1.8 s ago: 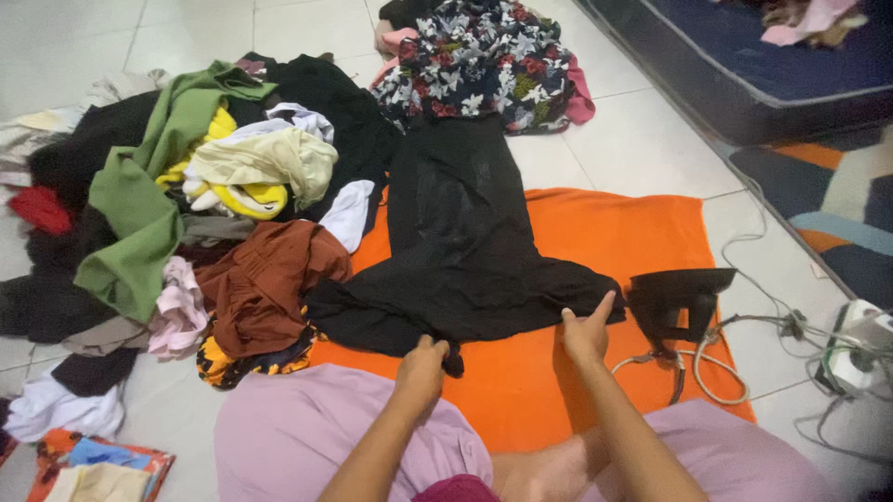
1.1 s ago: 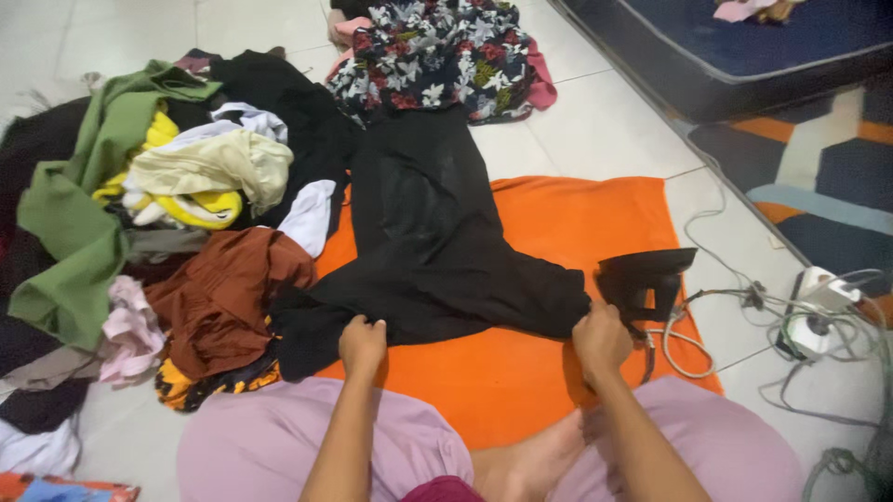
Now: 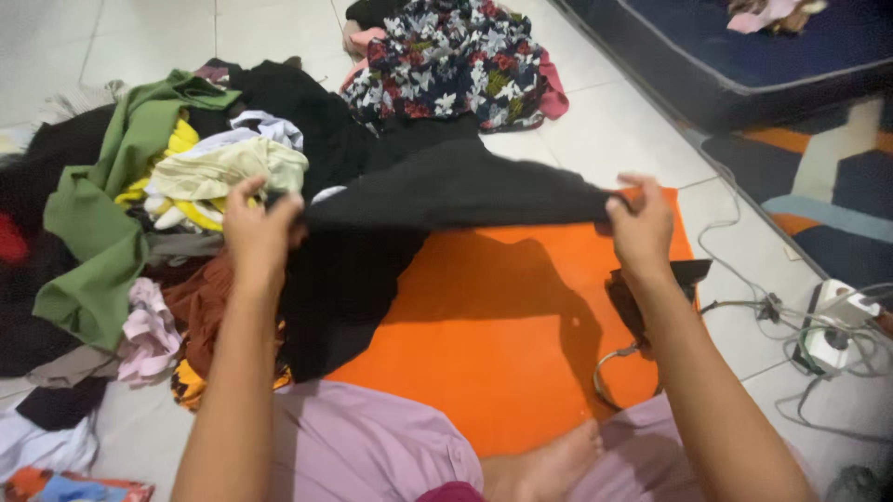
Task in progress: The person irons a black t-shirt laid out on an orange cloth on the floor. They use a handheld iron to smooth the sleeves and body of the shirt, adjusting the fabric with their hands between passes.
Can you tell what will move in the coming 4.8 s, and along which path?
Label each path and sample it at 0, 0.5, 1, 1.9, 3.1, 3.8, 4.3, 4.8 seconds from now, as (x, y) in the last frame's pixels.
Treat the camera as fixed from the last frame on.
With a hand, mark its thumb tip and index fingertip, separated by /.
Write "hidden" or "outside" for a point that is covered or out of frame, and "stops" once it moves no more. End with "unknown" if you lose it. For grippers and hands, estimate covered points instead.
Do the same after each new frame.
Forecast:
black t-shirt: (405, 209) (410, 275) (405, 261) (405, 262) (421, 253) (419, 260) (418, 261) (417, 267)
left hand: (294, 207)/(267, 188) (397, 328)/(395, 319) (465, 283)/(474, 280) (522, 281)/(519, 274) (498, 265)/(500, 258) (511, 331)/(508, 290) (482, 368)/(489, 366) (516, 348)/(505, 309)
right hand: (612, 207)/(618, 185) (558, 331)/(557, 319) (529, 307)/(540, 314) (535, 340)/(552, 341) (563, 285)/(567, 273) (551, 321)/(567, 288) (581, 359)/(584, 352) (516, 334)/(522, 302)

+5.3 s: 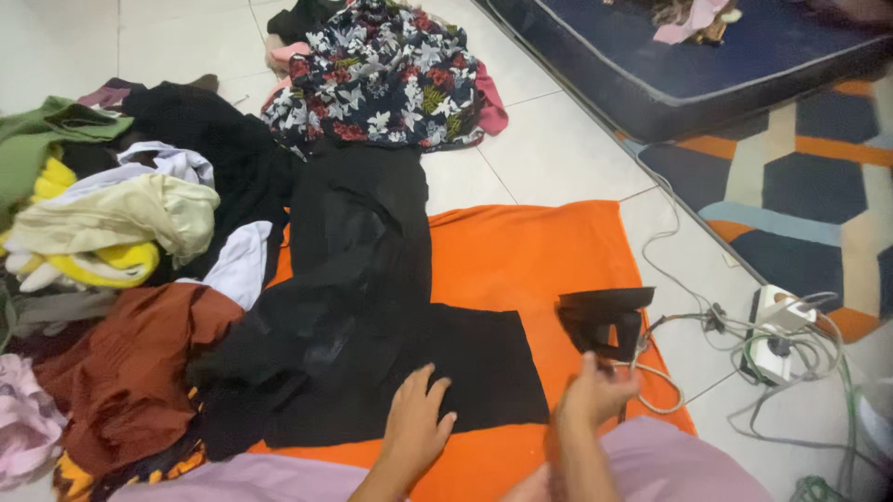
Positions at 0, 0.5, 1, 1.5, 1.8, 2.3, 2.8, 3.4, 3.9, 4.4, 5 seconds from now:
black corded iron: (603, 318) (514, 341) (473, 397) (464, 410) (476, 376) (490, 340) (513, 374) (523, 384) (483, 410) (464, 405) (487, 368)
left hand: (451, 418)/(445, 382) (396, 433)/(407, 425) (387, 434)/(394, 423) (380, 439)/(390, 434) (391, 442)/(394, 430) (452, 415)/(426, 366) (450, 416)/(423, 366) (420, 445)/(413, 377) (380, 432)/(388, 431) (399, 435)/(386, 430) (397, 425)/(391, 407)
right hand: (588, 360)/(623, 369) (515, 340)/(532, 320) (463, 405)/(488, 382) (452, 423)/(480, 395) (464, 372)/(495, 360) (473, 328)/(506, 324) (507, 355)/(538, 359) (536, 372)/(537, 368) (496, 406)/(492, 389) (475, 392)/(473, 380) (481, 338)/(505, 312)

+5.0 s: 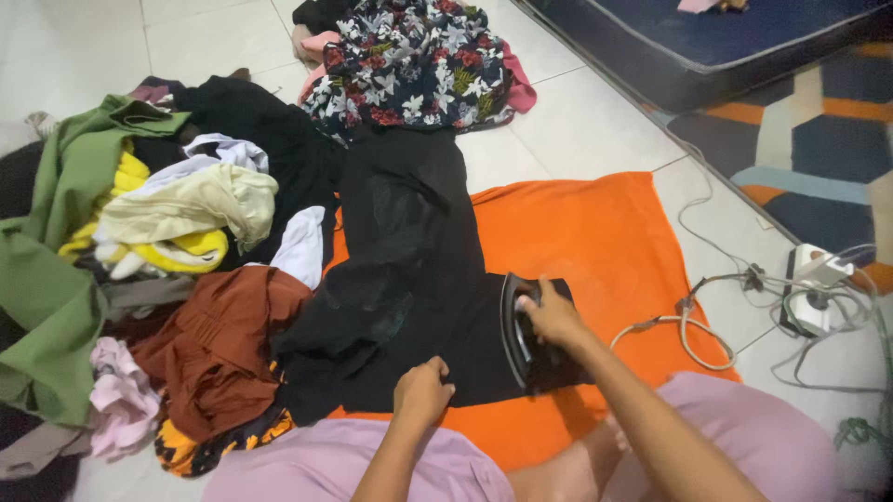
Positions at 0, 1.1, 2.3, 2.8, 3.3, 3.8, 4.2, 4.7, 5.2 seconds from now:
black corded iron: (533, 332) (487, 338) (574, 322) (568, 347) (523, 374) (550, 339) (538, 301) (531, 394) (540, 368)
left hand: (452, 388)/(444, 372) (450, 337)/(444, 335) (518, 379)/(504, 330) (475, 374)/(462, 334) (455, 373)/(444, 338) (463, 388)/(442, 343) (459, 393)/(442, 344) (420, 372)/(406, 342) (464, 400)/(448, 366)
right hand: (525, 304)/(545, 280) (487, 299)/(498, 286) (564, 308)/(580, 295) (555, 344)/(566, 331) (509, 381)/(519, 352) (529, 341)/(547, 323) (511, 297)/(532, 282) (512, 403)/(525, 375) (518, 367)/(534, 340)

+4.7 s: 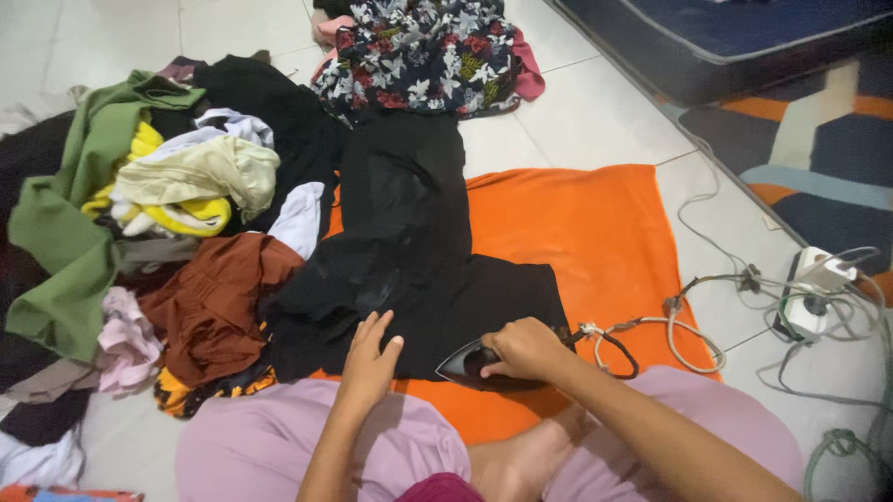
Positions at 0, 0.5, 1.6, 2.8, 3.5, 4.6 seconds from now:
black t-shirt: (398, 261) (398, 261) (401, 265) (378, 243) (410, 249) (402, 254)
black corded iron: (493, 363) (506, 340) (617, 241) (629, 233) (629, 233) (534, 260)
left hand: (398, 341)/(388, 313) (440, 372)/(428, 339) (442, 355)/(438, 350) (291, 248)/(287, 252) (472, 297)/(469, 283) (446, 371)/(433, 363)
right hand: (483, 376)/(499, 352) (494, 344)/(512, 320) (614, 261)/(626, 257) (458, 345)/(431, 317) (540, 349)/(537, 364) (544, 265)/(560, 254)

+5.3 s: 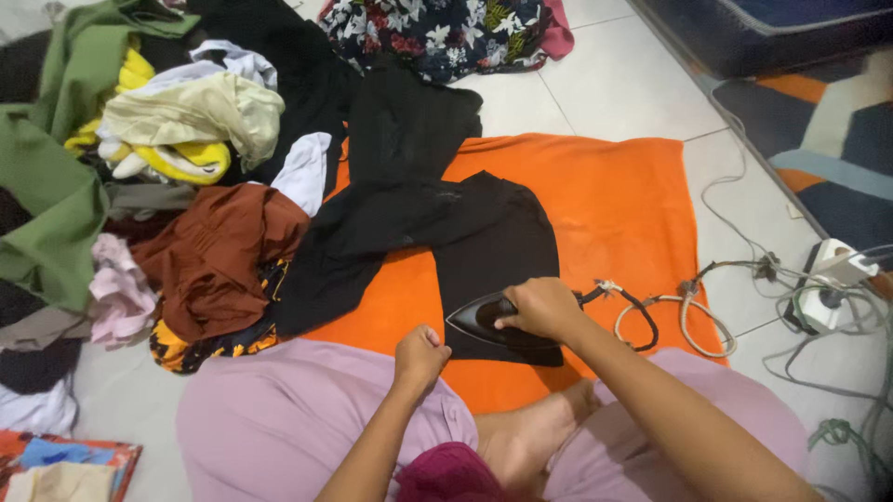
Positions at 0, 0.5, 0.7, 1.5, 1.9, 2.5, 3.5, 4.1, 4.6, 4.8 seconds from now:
black corded iron: (504, 319) (496, 296) (488, 273) (488, 262) (493, 339) (484, 277) (482, 266) (508, 301) (476, 301) (496, 347)
left hand: (445, 352)/(436, 349) (426, 325)/(421, 326) (449, 332)/(446, 317) (447, 341)/(436, 329) (384, 313)/(379, 306) (357, 313)/(353, 305) (518, 353)/(512, 327) (514, 415)/(503, 362) (464, 384)/(437, 339) (435, 372)/(414, 331)
right hand: (497, 327)/(520, 307) (481, 299)/(504, 282) (466, 277)/(489, 259) (471, 272)/(492, 251) (479, 354)/(501, 328) (461, 280)/(484, 259) (461, 285)/(484, 263) (489, 310)/(512, 286) (453, 306)/(481, 285) (477, 351)/(503, 327)

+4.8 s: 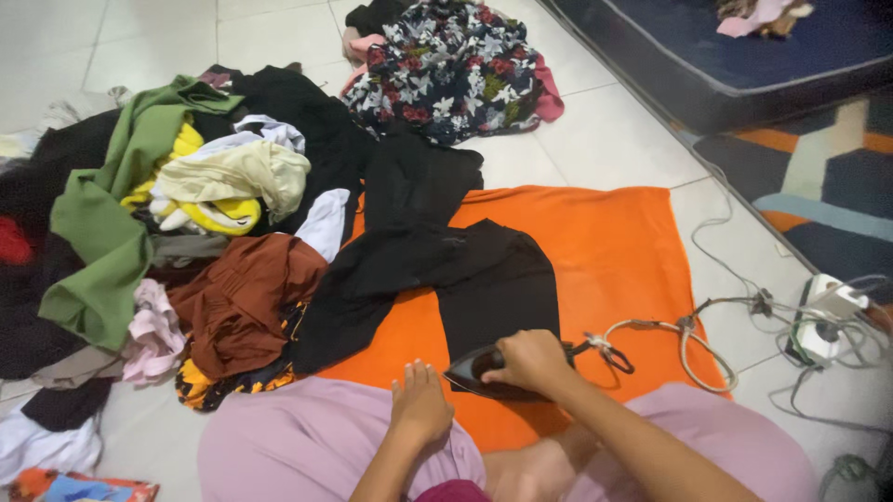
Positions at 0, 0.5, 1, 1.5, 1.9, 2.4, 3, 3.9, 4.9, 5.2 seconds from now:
black t-shirt: (423, 255) (423, 255) (423, 255) (423, 255) (429, 257) (476, 295) (449, 268) (406, 267) (413, 263) (419, 253)
black corded iron: (502, 371) (479, 333) (563, 324) (622, 226) (614, 255) stops
left hand: (446, 403)/(426, 364) (483, 428)/(474, 382) (480, 398)/(472, 365) (376, 292)/(355, 262) (348, 286)/(337, 272) (505, 395)/(498, 397) (517, 251)/(508, 243) (333, 317)/(313, 312) (437, 321)/(437, 295) (480, 284)/(492, 273)
right hand: (486, 381)/(510, 358) (462, 342)/(484, 321) (543, 327)/(570, 315) (637, 239)/(636, 239) (625, 276)/(624, 279) (517, 366)/(503, 377) (498, 355)/(500, 350) (463, 387)/(467, 384) (565, 326)/(567, 330) (543, 319)/(557, 331)

